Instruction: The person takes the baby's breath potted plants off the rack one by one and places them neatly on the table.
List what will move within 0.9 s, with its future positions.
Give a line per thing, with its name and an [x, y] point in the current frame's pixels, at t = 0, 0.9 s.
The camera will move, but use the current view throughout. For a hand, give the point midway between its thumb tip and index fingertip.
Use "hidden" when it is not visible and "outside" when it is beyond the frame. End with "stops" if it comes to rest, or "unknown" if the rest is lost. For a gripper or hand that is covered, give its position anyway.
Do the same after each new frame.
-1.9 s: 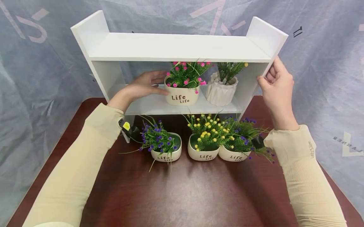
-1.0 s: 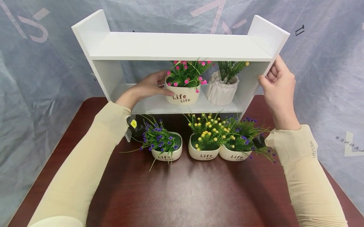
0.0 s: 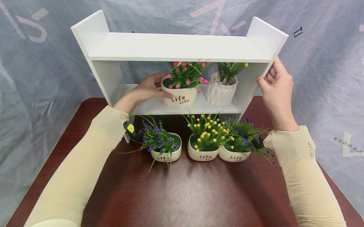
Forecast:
left hand: [171, 85] [164, 88]

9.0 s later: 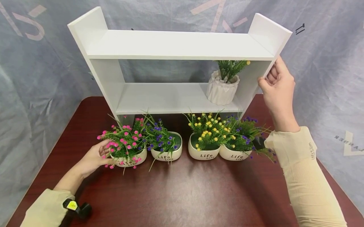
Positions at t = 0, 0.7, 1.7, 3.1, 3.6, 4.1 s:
pink flowers in cream oval Life pot: [127, 147] [127, 146] [134, 144] [138, 145] stops
purple flowers in cream oval Life pot: [164, 143] [164, 143] [167, 143] [171, 143] stops
left hand: [115, 150] [115, 148] [123, 148] [123, 147] [112, 131] [105, 101]

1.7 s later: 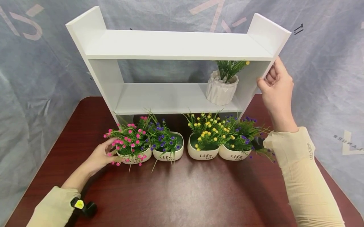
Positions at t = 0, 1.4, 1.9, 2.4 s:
left hand: [122, 148] [122, 148] [111, 131] [104, 101]

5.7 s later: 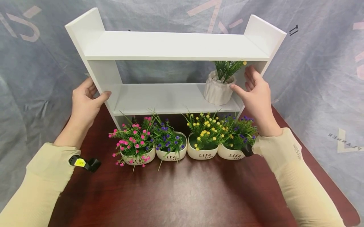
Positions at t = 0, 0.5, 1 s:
right hand: [241, 74] [233, 79] [229, 82]

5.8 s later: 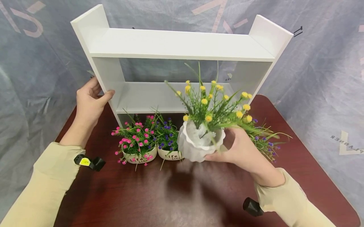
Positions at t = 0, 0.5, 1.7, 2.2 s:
yellow flowers in white ribbed round pot: [203, 129] [195, 154] [183, 178] hidden
right hand: [206, 140] [204, 163] [189, 176] unknown

